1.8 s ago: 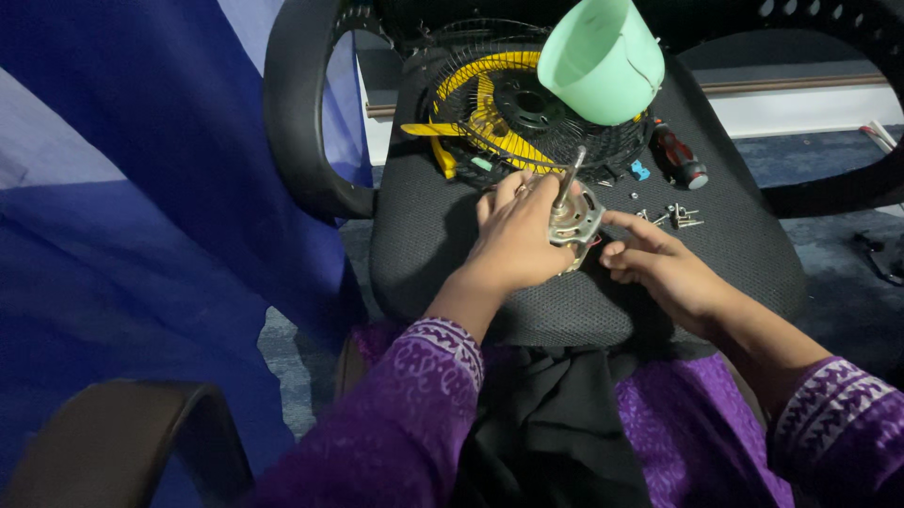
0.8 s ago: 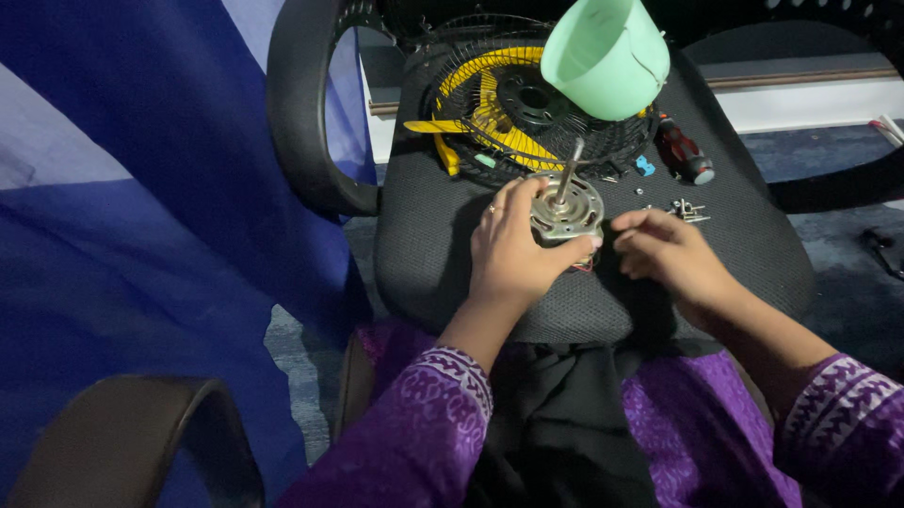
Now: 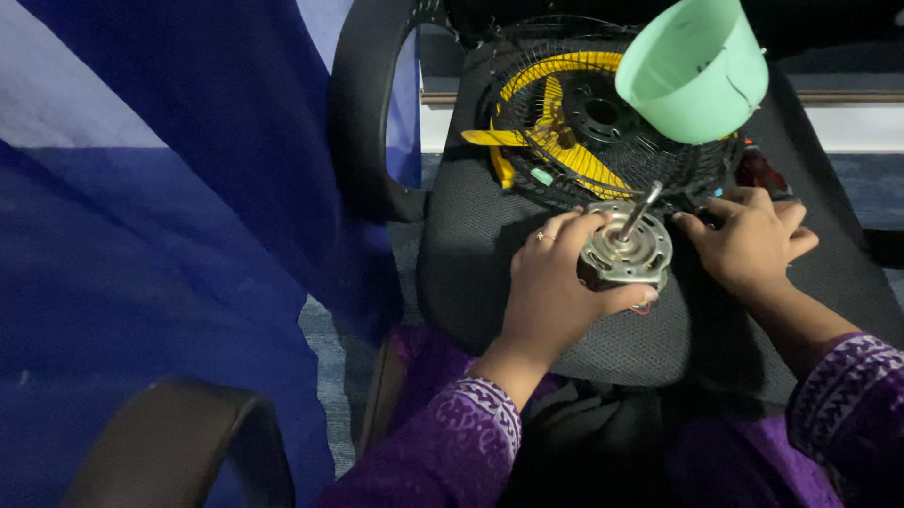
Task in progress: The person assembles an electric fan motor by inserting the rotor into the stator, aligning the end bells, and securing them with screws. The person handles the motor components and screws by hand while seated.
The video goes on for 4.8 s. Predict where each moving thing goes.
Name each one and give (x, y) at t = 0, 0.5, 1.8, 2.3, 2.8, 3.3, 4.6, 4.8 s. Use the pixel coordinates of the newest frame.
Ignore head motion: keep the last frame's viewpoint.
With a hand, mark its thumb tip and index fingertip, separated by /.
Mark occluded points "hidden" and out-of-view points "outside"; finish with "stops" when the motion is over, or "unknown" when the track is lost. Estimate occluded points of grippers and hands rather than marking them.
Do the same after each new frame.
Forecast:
small silver screw: hidden hidden hidden hidden (758, 272) (698, 254) (656, 274) (652, 279)
left hand: (651, 298)/(608, 217) (653, 300)/(609, 221) (645, 294)/(601, 217) (648, 292)/(601, 216) (644, 291)/(599, 217) (633, 297)/(604, 214) (636, 285)/(602, 210) (635, 286)/(601, 212)
right hand: (680, 223)/(704, 211) (680, 225)/(707, 212) (769, 278)/(789, 261) (781, 276)/(783, 268) (766, 285)/(771, 272) (708, 269)/(702, 248) (662, 278)/(661, 273) (667, 280)/(661, 276)

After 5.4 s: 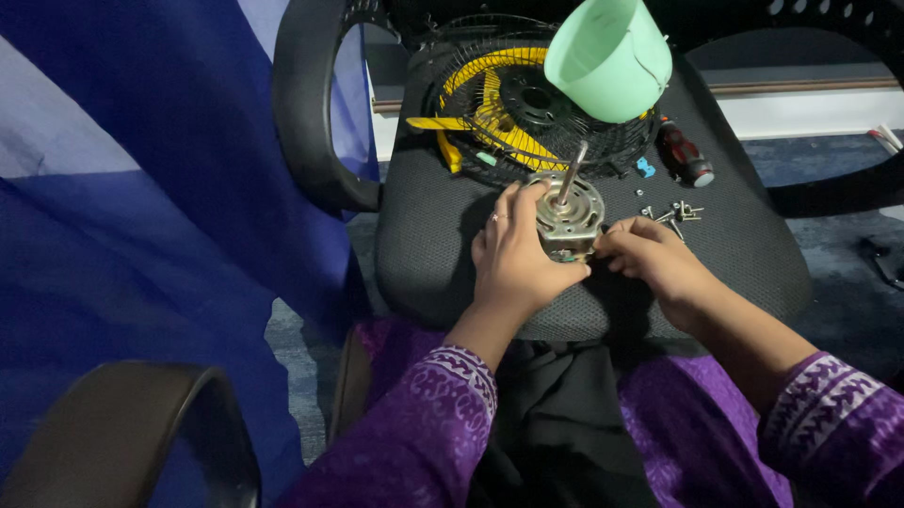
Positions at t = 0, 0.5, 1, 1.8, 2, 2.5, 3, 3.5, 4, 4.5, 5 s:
metal fan motor with shaft and wires: (566, 220) (557, 220) (567, 225) (565, 223) (582, 225) (578, 224) (584, 224) (585, 230) (585, 229) (578, 219) (581, 219)
left hand: (583, 270)/(540, 183) (574, 269)/(516, 174) (556, 266)/(546, 173) (591, 233)/(542, 219) (562, 230)/(549, 226) (551, 228)/(525, 237) (617, 273)/(562, 169) (610, 276)/(575, 184) (605, 274)/(572, 183) (601, 260)/(559, 175) (588, 210)/(564, 186)
right hand: (606, 243)/(604, 241) (613, 239)/(596, 249) (625, 247)/(605, 242) (626, 229)/(601, 214) (627, 237)/(610, 207) (626, 232)/(610, 204) (624, 242)/(614, 203) (629, 189)/(610, 201) (650, 189)/(647, 197) (654, 194)/(640, 198) (636, 188)/(609, 163)

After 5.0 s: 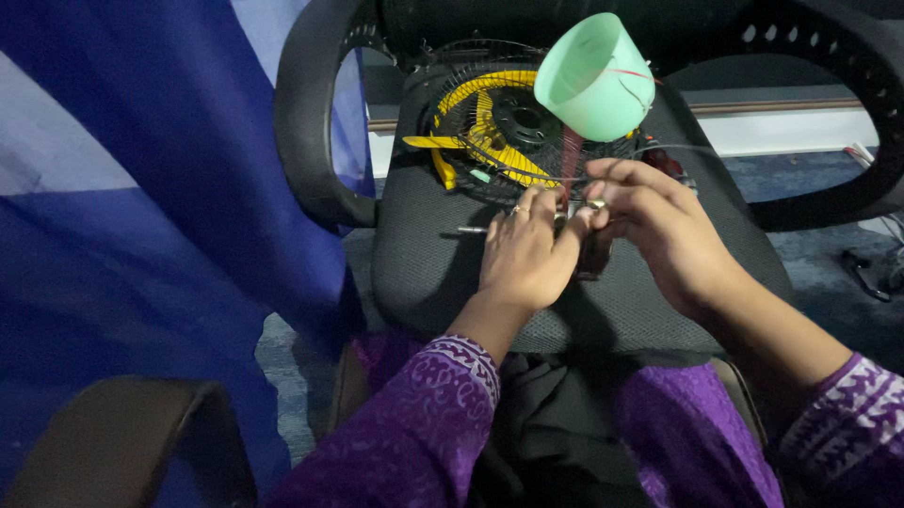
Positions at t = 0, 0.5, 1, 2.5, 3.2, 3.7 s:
left hand: (579, 221)/(555, 197) (547, 210)/(496, 162) (560, 219)/(529, 177) (557, 202)/(558, 195) (538, 268)/(558, 191) (556, 281)/(554, 193)
right hand: (625, 199)/(599, 175) (593, 235)/(596, 197) (603, 237)/(595, 195) (603, 252)/(600, 199) (594, 274)/(589, 199) (594, 276)/(588, 199)

